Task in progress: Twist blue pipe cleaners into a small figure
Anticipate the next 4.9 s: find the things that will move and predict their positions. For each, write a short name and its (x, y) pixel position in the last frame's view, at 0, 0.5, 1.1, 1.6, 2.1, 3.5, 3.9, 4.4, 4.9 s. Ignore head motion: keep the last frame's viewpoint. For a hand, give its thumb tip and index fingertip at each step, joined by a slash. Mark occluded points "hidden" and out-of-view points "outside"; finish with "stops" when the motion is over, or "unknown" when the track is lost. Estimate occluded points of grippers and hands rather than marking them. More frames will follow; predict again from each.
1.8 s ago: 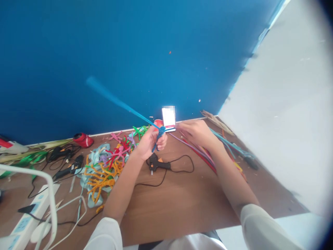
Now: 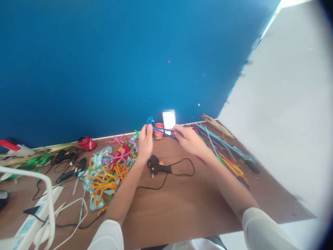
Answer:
left hand: (151, 124)/(153, 132) (158, 126)/(155, 129) (153, 125)/(152, 130) (147, 126)/(147, 129) (142, 125)/(142, 129) (150, 124)/(151, 127) (142, 122)/(146, 127) (144, 121)/(148, 127) (155, 126)/(153, 126)
right hand: (175, 133)/(171, 135) (175, 132)/(169, 133) (173, 132)/(168, 135) (176, 131)/(171, 133) (175, 131)/(170, 133) (176, 130)/(170, 129) (171, 133)/(166, 134) (169, 135)/(165, 134) (174, 136)/(178, 144)

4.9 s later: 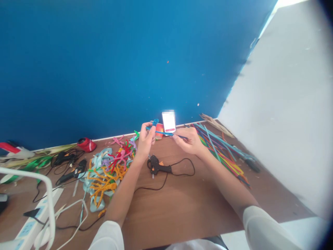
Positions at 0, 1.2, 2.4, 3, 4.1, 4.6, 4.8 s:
blue pipe cleaner figure: (156, 129) (165, 136) (161, 129) (161, 131) (161, 131) (154, 125) (155, 126)
left hand: (155, 126)/(152, 126) (168, 139)/(166, 128) (165, 131)/(163, 130) (164, 132)/(161, 131) (162, 129)/(161, 137) (155, 125)/(153, 130) (155, 125)/(153, 130)
right hand: (174, 136)/(178, 144) (168, 135)/(166, 135) (166, 135)/(164, 135) (166, 137)/(166, 139) (171, 134)/(171, 137) unknown

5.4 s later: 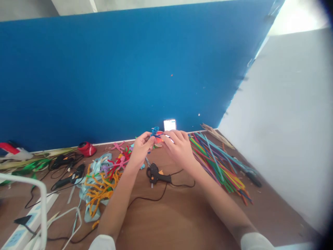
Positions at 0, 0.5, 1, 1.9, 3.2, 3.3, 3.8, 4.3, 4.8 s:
blue pipe cleaner figure: (155, 134) (161, 138) (158, 137) (159, 135) (163, 136) stops
left hand: (156, 136)/(156, 137) (159, 140)/(161, 142) (158, 136)/(158, 137) (157, 135)/(157, 133) (162, 138)/(159, 137) (161, 137)/(158, 137) (160, 136)/(158, 137) (163, 137)/(161, 142) (162, 138)/(162, 137)
right hand: (163, 141)/(160, 138) (165, 141)/(166, 148) (166, 141)/(165, 143) (169, 140)/(167, 140) (170, 138)/(168, 138) (171, 138)/(168, 139) (167, 140)/(167, 142) (167, 139)/(168, 144) (163, 142)/(164, 143)

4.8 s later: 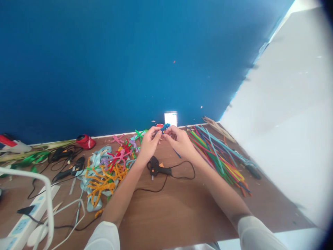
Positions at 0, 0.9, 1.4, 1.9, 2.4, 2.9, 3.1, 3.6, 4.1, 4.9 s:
blue pipe cleaner figure: (163, 129) (163, 131) (160, 131) (160, 131) (161, 132) (163, 132) (162, 132) (158, 131) stops
left hand: (163, 131)/(163, 131) (163, 130)/(163, 136) (162, 128)/(159, 136) (160, 128)/(158, 136) (160, 129)/(158, 137) (163, 135)/(161, 134) (162, 136)/(161, 135) (161, 132)/(159, 134) (160, 129)/(158, 135) (157, 128)/(157, 133)
right hand: (164, 135)/(165, 136) (167, 136)/(167, 137) (169, 135)/(168, 136) (169, 134)/(167, 136) (169, 136)/(167, 138) (169, 137)/(168, 139) (169, 139)/(169, 140) (170, 139)/(168, 138) (168, 135)/(168, 139) (169, 136)/(163, 132)

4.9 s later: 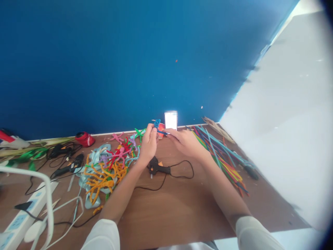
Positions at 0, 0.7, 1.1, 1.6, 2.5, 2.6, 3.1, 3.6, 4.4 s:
blue pipe cleaner figure: (157, 128) (161, 128) (162, 129) (150, 130) (156, 127) (159, 129) (164, 129) (157, 127) (154, 127)
left hand: (157, 127)/(158, 132) (161, 131)/(163, 133) (162, 131)/(161, 138) (150, 126)/(152, 131) (159, 129)/(158, 137) (162, 130)/(161, 138) (163, 130)/(161, 141) (156, 126)/(158, 134) (154, 125)/(150, 135)
right hand: (169, 135)/(163, 131) (166, 134)/(165, 137) (165, 135)/(164, 139) (166, 136)/(166, 140) (171, 133)/(170, 133) (170, 135)/(169, 133) (169, 135)/(169, 135) (170, 135)/(170, 134) (177, 133)/(171, 127)

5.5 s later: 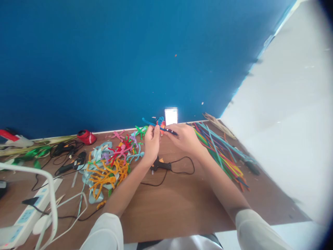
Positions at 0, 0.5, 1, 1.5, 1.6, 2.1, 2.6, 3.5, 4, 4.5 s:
blue pipe cleaner figure: (159, 126) (161, 125) (163, 127) (164, 130) (164, 131) (162, 131) (162, 132) (164, 130) (161, 128) (164, 129)
left hand: (159, 125)/(157, 134) (162, 126)/(160, 135) (163, 126)/(161, 132) (167, 128)/(167, 131) (167, 128)/(167, 132) (162, 129)/(163, 130) (163, 129)/(164, 130) (168, 130)/(165, 130) (163, 126)/(161, 128) (165, 128)/(163, 130)
right hand: (167, 132)/(165, 132) (168, 130)/(166, 133) (170, 129)/(168, 132) (172, 128)/(171, 133) (172, 129)/(171, 132) (173, 131)/(166, 127) (178, 131)/(166, 129) (169, 127)/(171, 135) (181, 148)/(177, 153) (189, 218)/(170, 225)

